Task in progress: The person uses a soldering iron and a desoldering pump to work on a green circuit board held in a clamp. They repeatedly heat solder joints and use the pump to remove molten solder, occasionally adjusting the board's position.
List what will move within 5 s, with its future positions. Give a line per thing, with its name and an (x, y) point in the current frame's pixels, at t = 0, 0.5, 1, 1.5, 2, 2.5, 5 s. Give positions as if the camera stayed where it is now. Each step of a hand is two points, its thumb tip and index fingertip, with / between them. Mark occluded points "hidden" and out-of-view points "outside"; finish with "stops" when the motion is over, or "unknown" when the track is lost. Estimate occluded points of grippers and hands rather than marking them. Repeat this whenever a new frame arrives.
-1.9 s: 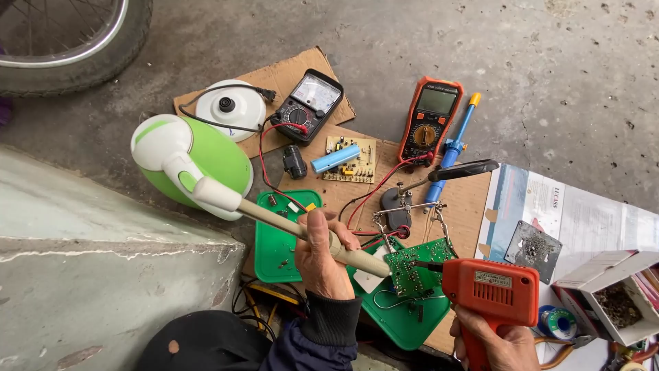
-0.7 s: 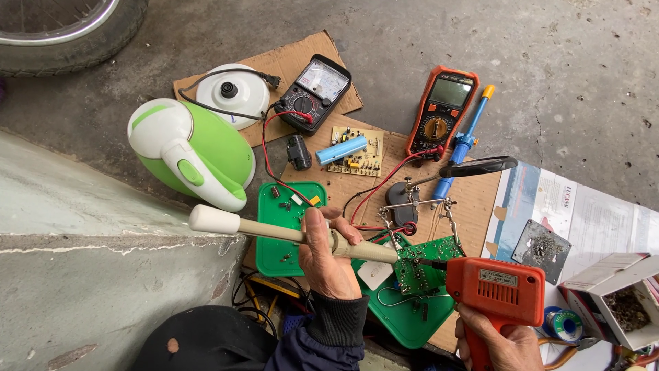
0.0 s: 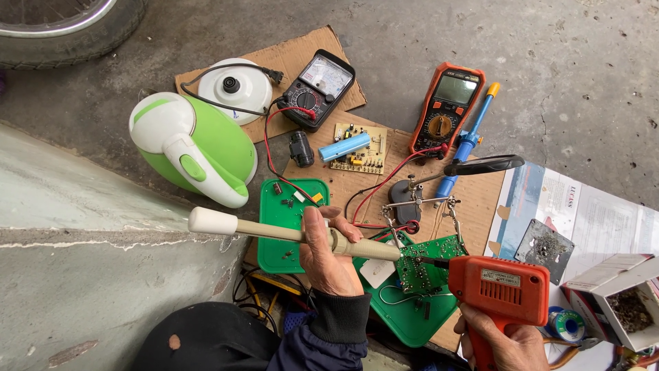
beige desoldering pump: (297, 236) (294, 236) (293, 238) (293, 238) (292, 239) (296, 243) (293, 275)
orange soldering gun: (498, 292) (498, 290) (497, 290) (497, 289) (496, 289) (497, 289) outside
left hand: (309, 214)/(337, 217) (308, 214)/(335, 214) (302, 215)/(331, 217) (303, 215)/(332, 218) (302, 216)/(331, 219) (317, 215)/(332, 235) (325, 268)/(329, 265)
right hand: (462, 301)/(458, 319) (466, 301)/(460, 306) (465, 300)/(459, 309) (466, 300)/(460, 307) (465, 300)/(460, 306) (465, 299)/(458, 306) outside/(649, 366)

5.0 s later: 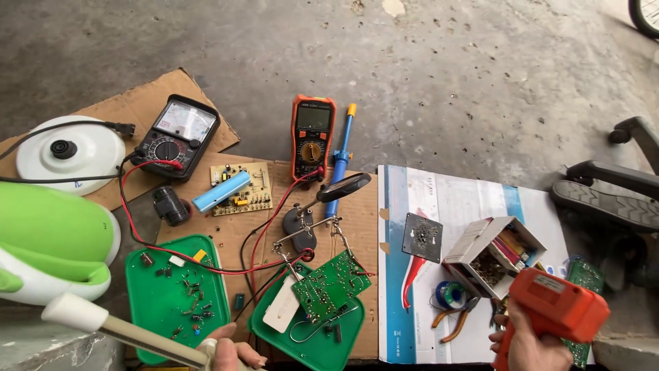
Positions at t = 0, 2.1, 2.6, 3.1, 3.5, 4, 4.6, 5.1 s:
beige desoldering pump: (191, 357) hidden hidden (123, 293) (67, 322) (131, 307) (121, 319) (137, 323)
orange soldering gun: (552, 307) hidden (458, 311) (455, 303) (410, 302) (406, 299) (402, 302) (398, 300)

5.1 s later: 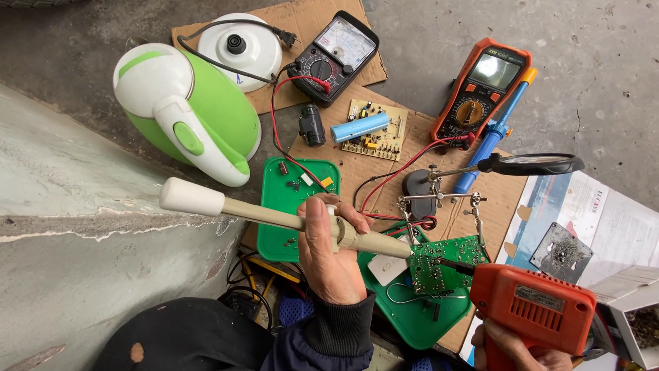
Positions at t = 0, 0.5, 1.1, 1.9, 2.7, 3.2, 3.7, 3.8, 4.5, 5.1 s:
beige desoldering pump: (292, 222) (294, 221) (295, 225) (297, 229) (300, 230) (300, 240) (259, 207) (288, 195) outside (408, 353)
orange soldering gun: (531, 312) (526, 309) (524, 308) (523, 306) (523, 306) (521, 305) (573, 329) (597, 340) (658, 351) hidden
left hand: (313, 208)/(338, 212) (316, 208)/(340, 214) (314, 208)/(338, 211) (316, 209)/(338, 211) (325, 208)/(343, 216) (345, 213)/(350, 225) (345, 208)/(311, 185) (365, 231)/(337, 204) outside/(460, 358) outside/(447, 349)
right hand: (489, 315)/(505, 303) (483, 314)/(497, 301) (480, 313)/(487, 304) (480, 311)/(477, 311) (480, 311)/(479, 310) (481, 310)/(475, 313) (519, 324)/(506, 322) (540, 330)/(530, 326) (625, 354)/(602, 346) unknown

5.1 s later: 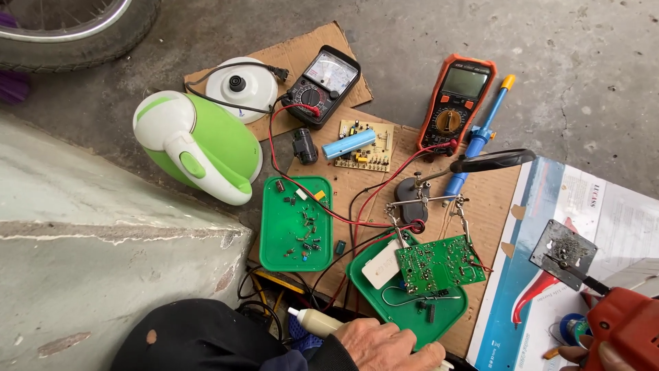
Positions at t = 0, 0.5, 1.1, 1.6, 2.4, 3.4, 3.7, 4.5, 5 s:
beige desoldering pump: (396, 352) (342, 338) (401, 363) (413, 341) (291, 220) (260, 226) (269, 226) (286, 224) (287, 225)
orange soldering gun: hidden hidden (607, 354) outside outside outside (541, 305) (512, 291) (511, 289)
left hand: outside/(434, 348) (427, 355)/(412, 352) outside (438, 368)/(396, 328) (330, 221)/(338, 215) (299, 208)/(303, 216) (292, 213)/(315, 209) (317, 208)/(331, 214) (317, 207)/(332, 215)

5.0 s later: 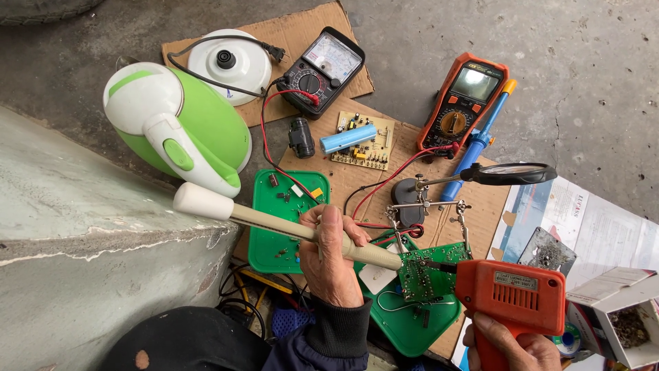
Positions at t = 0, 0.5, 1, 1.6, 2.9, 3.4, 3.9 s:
beige desoldering pump: (292, 230) (289, 234) (288, 236) (286, 241) (235, 256) (227, 273) (232, 155)
orange soldering gun: (510, 299) (509, 299) (508, 299) (508, 299) (569, 322) hidden hidden
left hand: (327, 212)/(341, 220) (324, 213)/(335, 220) (320, 213)/(335, 222) (308, 217)/(324, 231) (276, 229)/(284, 236) (273, 248)/(281, 247) (533, 160)/(402, 117)
right hand: (478, 313)/(475, 306) (476, 314)/(479, 305) (474, 313)/(473, 308) (475, 313)/(471, 309) (529, 325)/(515, 319) unknown

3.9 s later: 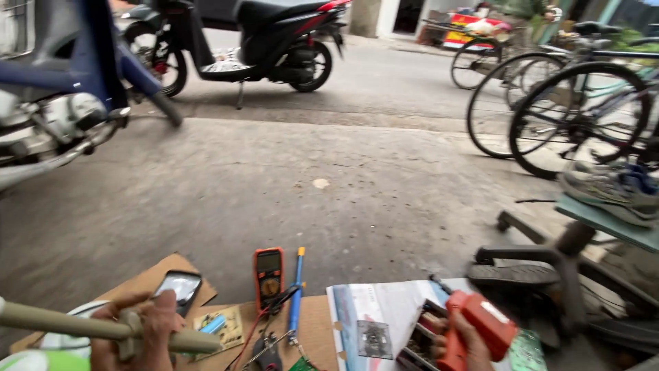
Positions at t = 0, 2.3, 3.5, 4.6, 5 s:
beige desoldering pump: (88, 327) hidden (156, 294) (117, 368) outside
orange soldering gun: hidden (403, 307) (398, 301) (422, 360) (374, 365)
left hand: (164, 296)/(141, 302) (167, 275)/(167, 285) (183, 276)/(175, 278) (163, 349)/(160, 346) (121, 370)/(145, 358)

